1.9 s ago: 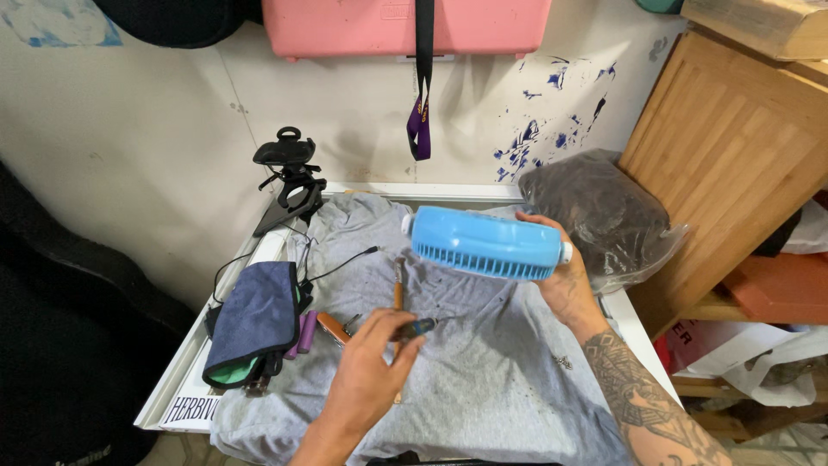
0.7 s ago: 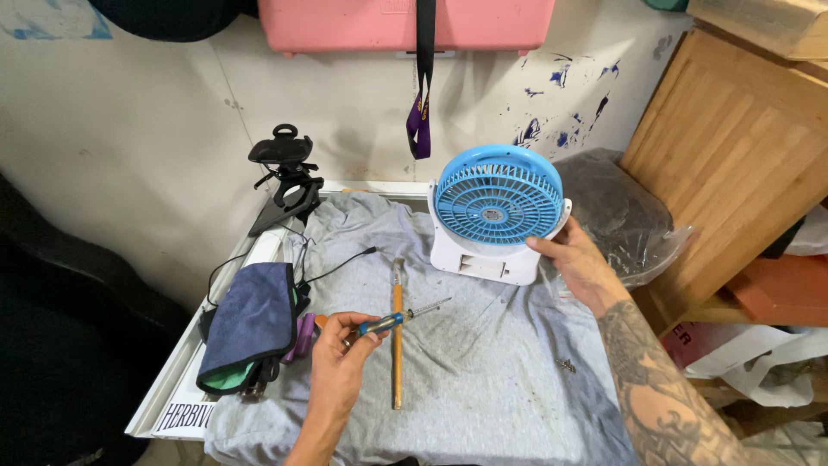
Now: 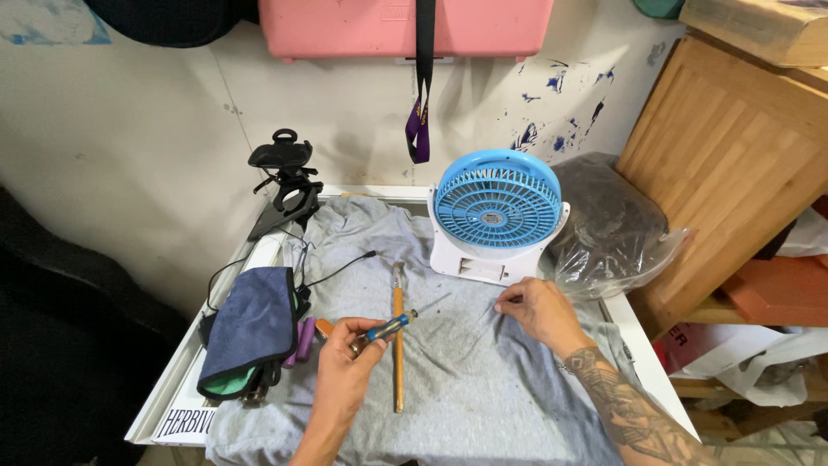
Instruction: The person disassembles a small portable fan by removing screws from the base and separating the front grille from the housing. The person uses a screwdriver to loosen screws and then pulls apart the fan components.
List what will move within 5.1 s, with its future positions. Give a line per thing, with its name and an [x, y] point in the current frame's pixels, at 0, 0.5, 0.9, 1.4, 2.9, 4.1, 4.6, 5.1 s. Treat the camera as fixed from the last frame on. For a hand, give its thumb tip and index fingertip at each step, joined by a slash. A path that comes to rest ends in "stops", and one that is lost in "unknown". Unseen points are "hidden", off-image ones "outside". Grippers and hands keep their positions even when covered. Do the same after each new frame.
blue-handled screwdriver: [395, 325] [361, 322] [374, 319] [373, 319] hidden [338, 322] stops
wooden-handled paintbrush: [399, 344] [399, 344] [399, 344] [399, 344] [384, 346] [417, 313] stops
orange pocket knife: [325, 328] [337, 325] [347, 323] [336, 329] hidden [321, 334] stops
left hand: [383, 342]/[378, 327] [369, 348]/[354, 332] [389, 357]/[381, 339] [396, 352]/[377, 341] [361, 324]/[355, 319] [438, 272]/[435, 277] [538, 333]/[535, 331] [471, 293]/[474, 283]
right hand: [499, 307]/[503, 304] [517, 296]/[519, 295] [502, 307]/[505, 302] [501, 307]/[503, 303] [557, 336]/[555, 329] [563, 341]/[557, 335] [580, 352]/[574, 344] [567, 322]/[564, 311]

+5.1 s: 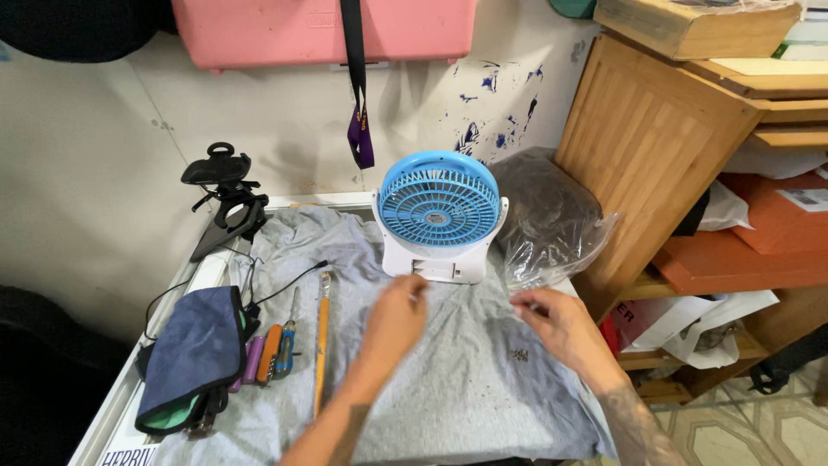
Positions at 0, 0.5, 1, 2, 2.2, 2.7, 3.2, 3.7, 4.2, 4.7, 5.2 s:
blue round fan head with grille: [439, 201] [439, 201] [439, 201] [420, 227] [421, 224] [411, 225] [410, 221] [407, 226] [401, 214] [393, 209] [379, 210]
white fan base with U-shaped arms: [435, 264] [435, 264] [434, 263] [423, 305] [424, 304] [414, 292] [407, 297] [397, 305] [393, 293] [397, 277] [397, 279]
left hand: [424, 296]/[426, 286] [379, 292]/[371, 282] [393, 242]/[379, 211] [368, 264]/[365, 243] [363, 263]/[372, 248] [347, 255]/[350, 237] [364, 263]/[352, 236] [356, 262]/[349, 251] [354, 263]/[368, 271] [365, 265]/[370, 284] [367, 268]/[373, 262]
right hand: [517, 316]/[514, 305] [492, 326]/[495, 297] [493, 241]/[504, 217] [486, 244]/[463, 234] [490, 245]/[465, 236] [477, 252]/[466, 232] [469, 255]/[470, 244] [460, 260]/[460, 258] [432, 275]/[437, 236] [431, 242]/[420, 221] [428, 240]/[406, 217]

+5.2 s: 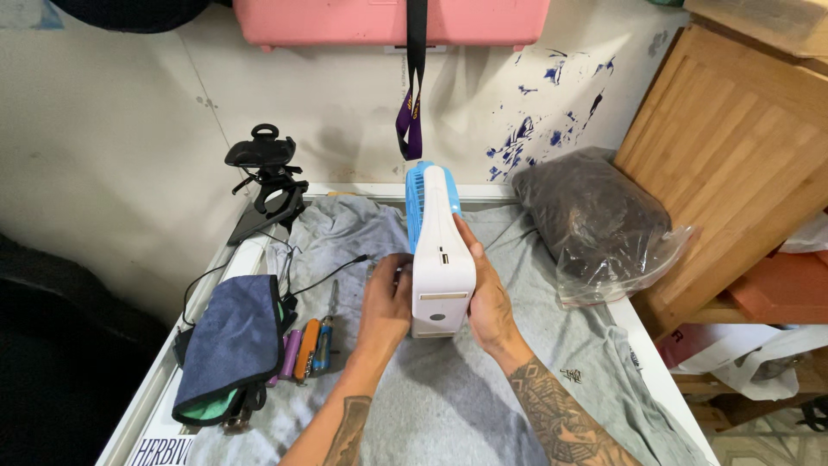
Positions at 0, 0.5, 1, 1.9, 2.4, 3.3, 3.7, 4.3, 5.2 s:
blue round fan head with grille: [430, 207] [430, 207] [429, 210] [452, 214] [459, 229] [459, 252] [460, 249] [455, 241] [489, 202]
white fan base with U-shaped arms: [441, 282] [439, 282] [438, 286] [456, 321] [454, 337] [456, 365] [462, 361] [454, 353] [461, 320]
left hand: [408, 266]/[412, 259] [406, 259]/[415, 255] [429, 272]/[428, 250] [447, 353]/[432, 294] [442, 365]/[435, 312] [452, 350]/[452, 325] [457, 342]/[455, 324] [448, 327]/[444, 308] [485, 251]/[480, 239]
right hand: [479, 244]/[454, 215] [481, 253]/[454, 232] [468, 269]/[450, 237] [485, 343]/[473, 282] [472, 332]/[472, 314] [471, 340]/[471, 316] [475, 329]/[476, 315] [476, 315]/[478, 302] [475, 306]/[500, 257]

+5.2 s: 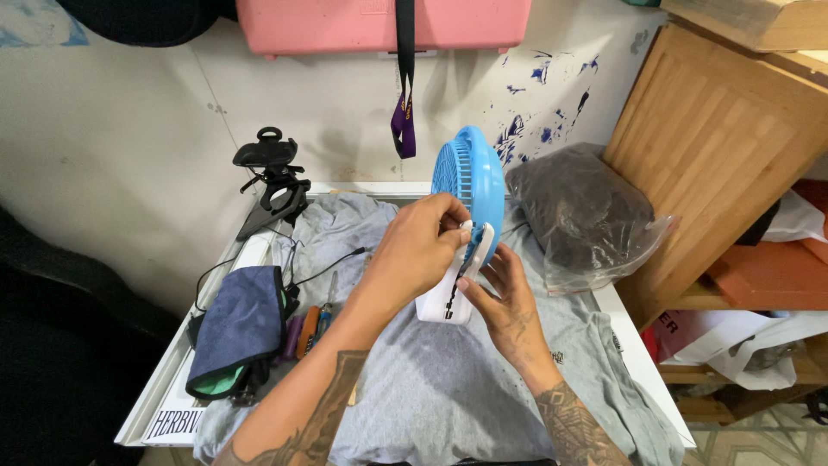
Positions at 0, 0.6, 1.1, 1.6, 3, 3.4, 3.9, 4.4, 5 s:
blue round fan head with grille: [471, 188] [476, 185] [491, 197] [495, 195] [499, 195] [509, 202] [479, 221] [461, 226] [459, 235]
white fan base with U-shaped arms: [446, 298] [453, 294] [470, 289] [472, 276] [471, 274] [476, 278] [449, 302] [438, 311] [439, 320]
left hand: [466, 231]/[461, 222] [482, 227]/[477, 216] [467, 227]/[468, 215] [487, 301]/[471, 257] [491, 304]/[473, 260] [449, 272]/[442, 251] [391, 227]/[398, 233] [390, 219]/[392, 208] [384, 222]/[382, 220]
right hand: [461, 286]/[486, 241] [470, 279]/[507, 228] [497, 276]/[520, 232] [504, 272]/[523, 227] [502, 273]/[527, 226] [519, 272]/[536, 231] [518, 288]/[521, 247] [508, 297]/[509, 253] [541, 263]/[521, 217]

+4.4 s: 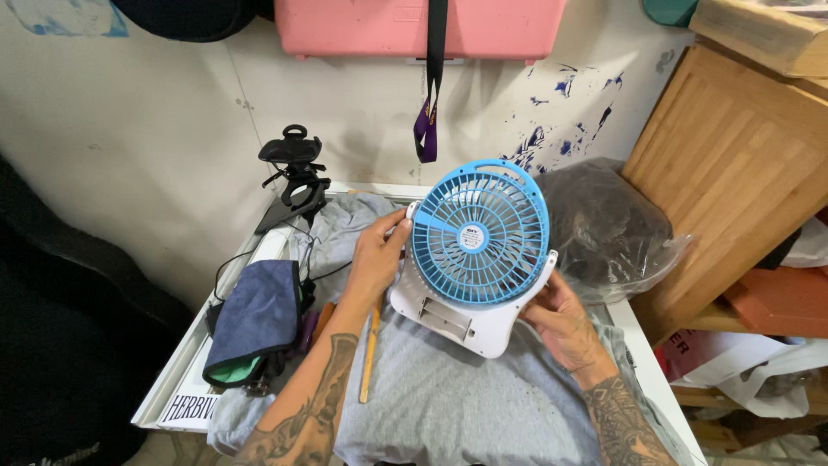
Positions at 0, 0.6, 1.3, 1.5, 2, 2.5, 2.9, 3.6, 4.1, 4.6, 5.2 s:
blue round fan head with grille: [479, 234] [477, 243] [482, 240] [484, 242] [491, 243] [492, 242] [495, 241] [490, 236] [485, 231] [489, 237] [482, 203]
white fan base with U-shaped arms: [452, 317] [452, 326] [453, 323] [455, 320] [456, 317] [454, 316] [458, 312] [477, 312] [498, 315] [506, 324] [503, 310]
left hand: [409, 223]/[411, 213] [403, 226]/[401, 224] [402, 225]/[400, 221] [404, 226]/[403, 219] [409, 223]/[407, 211] [410, 223]/[407, 221] [410, 225]/[406, 226] [410, 232]/[408, 224] [453, 275]/[457, 273] [457, 272]/[460, 264] [425, 236]/[461, 245]
right hand: [522, 308]/[525, 264] [560, 276]/[541, 229] [527, 217]/[515, 213] [532, 207]/[514, 219] [539, 206]/[519, 222] [542, 206]/[520, 220] [540, 199]/[519, 215] [537, 190]/[515, 208] [536, 193]/[513, 210] [577, 234]/[544, 228] [572, 251]/[552, 244]

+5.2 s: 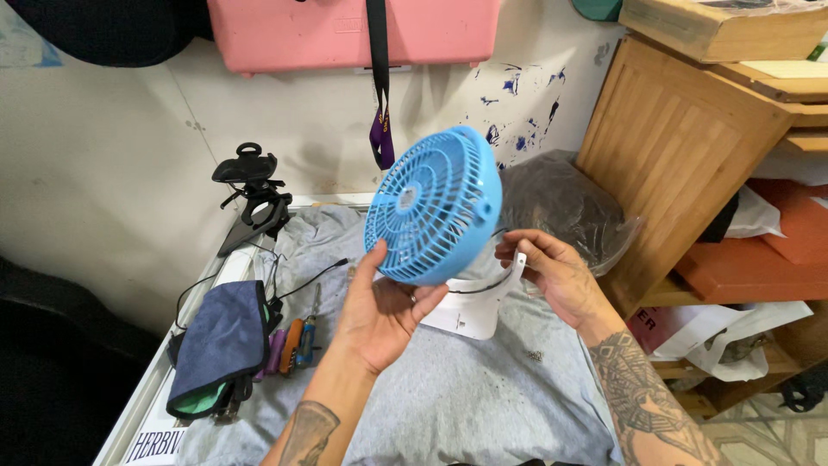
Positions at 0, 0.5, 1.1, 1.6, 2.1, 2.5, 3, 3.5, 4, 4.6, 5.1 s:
blue round fan head with grille: [433, 207] [373, 235] [427, 382] [429, 352] [423, 355] stops
white fan base with U-shaped arms: [466, 308] [460, 304] [441, 287] [449, 245] [442, 259] [438, 262] stops
left hand: [381, 245]/[419, 249] [341, 275]/[425, 286] [366, 335]/[388, 351] [388, 310]/[396, 306] [383, 312]/[396, 307] [380, 316]/[392, 318] [382, 318]/[391, 320] [381, 319]/[390, 321] [381, 319]/[392, 322] [382, 319]/[391, 322] [382, 319]/[385, 332]
right hand: [526, 244]/[508, 240] [518, 237]/[503, 232] [529, 237]/[506, 237] [536, 232]/[520, 224] [522, 245]/[505, 241] [520, 294]/[500, 286] [521, 298]/[505, 288] [525, 262]/[509, 256] [526, 273]/[509, 267] [525, 275]/[508, 269] [515, 324]/[504, 296]

